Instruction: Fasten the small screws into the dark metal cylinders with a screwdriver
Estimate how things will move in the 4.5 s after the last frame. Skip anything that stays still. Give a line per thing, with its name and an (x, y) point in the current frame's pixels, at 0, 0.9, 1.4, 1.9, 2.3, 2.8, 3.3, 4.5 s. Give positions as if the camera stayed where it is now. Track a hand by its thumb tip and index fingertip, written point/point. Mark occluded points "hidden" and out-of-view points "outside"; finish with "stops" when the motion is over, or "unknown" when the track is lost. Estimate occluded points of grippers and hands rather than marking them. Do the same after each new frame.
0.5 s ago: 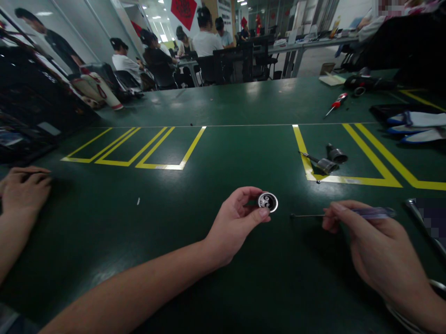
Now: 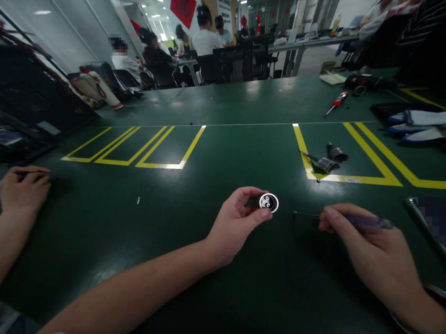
dark metal cylinder: (268, 202) (273, 217) (271, 222) (270, 222) (269, 222) stops
purple-handled screwdriver: (345, 220) (333, 268) (321, 279) (318, 286) (313, 289) (313, 290) (314, 292) (310, 284)
left hand: (270, 211)/(266, 195) (275, 224)/(277, 203) (269, 221)/(282, 208) (269, 220)/(282, 209) (266, 220)/(282, 210) (266, 220)/(280, 212) (266, 220)/(279, 211) (265, 215)/(275, 208)
right hand: (325, 212)/(322, 221) (309, 267)/(297, 248) (308, 267)/(290, 260) (311, 269)/(291, 270) (308, 273)/(288, 277) (308, 272)/(288, 272) (308, 276)/(287, 271) (306, 275)/(287, 266)

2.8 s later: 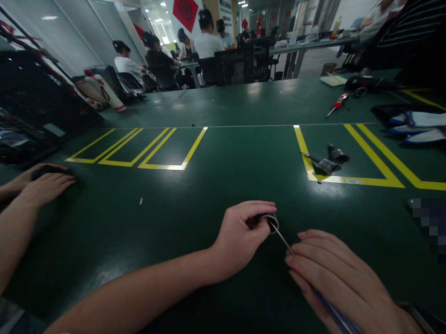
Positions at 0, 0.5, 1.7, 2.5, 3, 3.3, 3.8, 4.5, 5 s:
dark metal cylinder: (269, 223) (269, 222) (268, 220) (199, 158) (204, 158) (239, 169) (238, 181) (237, 179) (239, 183)
purple-handled screwdriver: (314, 289) (314, 292) (311, 284) (300, 245) (300, 229) (287, 176) (277, 190) (271, 186) (273, 186)
left hand: (267, 220)/(281, 213) (267, 220)/(280, 212) (266, 216)/(276, 208) (202, 157)/(203, 151) (209, 166)/(212, 154) (246, 180)/(242, 166) (250, 185)/(243, 184) (251, 181)/(241, 183) (251, 184)/(243, 186)
right hand: (308, 272)/(288, 272) (309, 276)/(288, 271) (307, 275)/(287, 266) (292, 245)/(278, 231) (286, 228)/(281, 227) (289, 166)/(281, 173) (265, 186)/(263, 190) (266, 183)/(262, 187) (269, 183)/(267, 186)

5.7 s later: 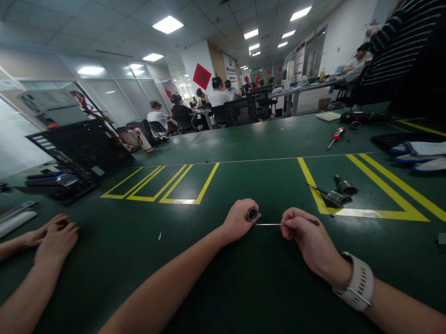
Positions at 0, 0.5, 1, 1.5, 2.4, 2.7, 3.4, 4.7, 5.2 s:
purple-handled screwdriver: (289, 224) (291, 223) (298, 220) (280, 231) (282, 227) (280, 221) (280, 220) (290, 219) (285, 220)
left hand: (260, 215)/(256, 217) (264, 224)/(260, 221) (258, 218)/(257, 213) (254, 217)/(255, 216) (253, 217)/(256, 219) (255, 216)/(255, 218) (253, 216)/(255, 218) stops
right hand: (284, 221)/(283, 225) (284, 222)/(281, 226) (293, 217)/(293, 220) (270, 232)/(266, 233) (272, 225)/(270, 230) (278, 217)/(275, 221) (278, 218)/(275, 220) (284, 216)/(284, 219) (281, 217)/(279, 221)

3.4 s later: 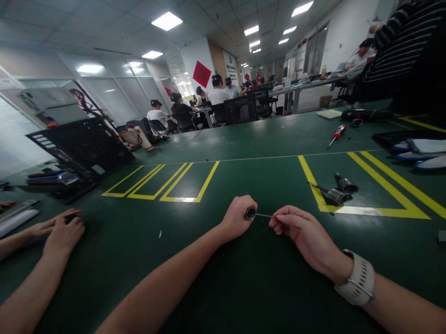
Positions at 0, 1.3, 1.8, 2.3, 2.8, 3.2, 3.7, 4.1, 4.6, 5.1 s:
purple-handled screwdriver: (280, 218) (289, 216) (285, 217) (270, 233) (279, 219) stops
right hand: (278, 216)/(275, 218) (284, 214)/(283, 216) (281, 215)/(279, 219) (267, 238)/(255, 239) (274, 217)/(269, 220) (276, 216)/(270, 217) (275, 217)/(270, 220) stops

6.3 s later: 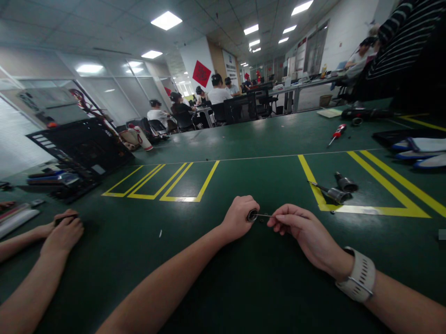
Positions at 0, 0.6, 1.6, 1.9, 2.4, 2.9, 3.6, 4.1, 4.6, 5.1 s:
dark metal cylinder: (252, 215) (251, 212) (248, 209) (242, 201) (248, 201) (255, 205) (254, 207) (253, 210) (280, 290) (266, 270)
purple-handled screwdriver: (280, 217) (289, 218) (291, 218) (295, 221) (294, 221) (280, 230) (278, 235) (292, 220) (285, 224) (300, 224)
small dark screw: hidden hidden hidden (272, 225) hidden hidden hidden hidden (258, 220) (261, 232)
left hand: (255, 214)/(256, 217) (250, 212)/(254, 214) (260, 209)/(253, 208) (256, 203)/(247, 197) (255, 210)/(255, 192) (259, 211)/(259, 195) (259, 208)/(260, 198) (258, 209)/(259, 201) (288, 309)/(282, 270) (270, 273)/(273, 256)
right hand: (277, 215)/(274, 219) (283, 215)/(281, 220) (287, 216)/(287, 224) (287, 219)/(288, 230) (286, 219)/(283, 225) (277, 231)/(270, 234) (275, 237)/(268, 239) (286, 217)/(284, 223) (281, 223)/(279, 229) (296, 223)/(296, 233)

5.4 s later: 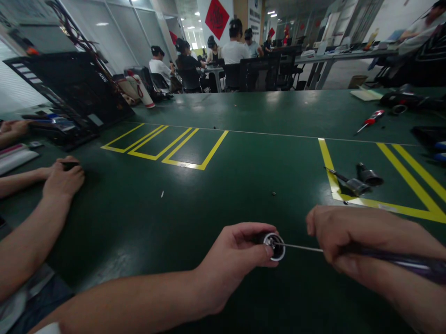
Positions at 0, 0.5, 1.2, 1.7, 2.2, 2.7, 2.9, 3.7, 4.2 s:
dark metal cylinder: (272, 246) (270, 249) (278, 254) (280, 252) (279, 248) (276, 246) (277, 247) (273, 258) (273, 257)
purple-handled screwdriver: (355, 255) (340, 282) (332, 204) (310, 196) (317, 209) (362, 257) (349, 267) (331, 283) (329, 290)
small dark screw: (274, 193) (274, 193) (274, 193) (273, 193) (287, 218) hidden hidden hidden hidden
left hand: (281, 253)/(278, 230) (282, 251)/(282, 236) (286, 271)/(285, 236) (289, 273)/(282, 240) (289, 271)/(281, 238) (288, 264)/(282, 233) (290, 267)/(282, 233) (275, 258)/(284, 240) (271, 255)/(284, 239)
right hand: (334, 248)/(350, 282) (326, 269)/(332, 304) (320, 204)/(320, 211) (302, 193)/(299, 196) (307, 207)/(309, 219) (344, 252)/(352, 277) (333, 267)/(335, 287) (326, 281)/(328, 306) (316, 275)/(325, 308)

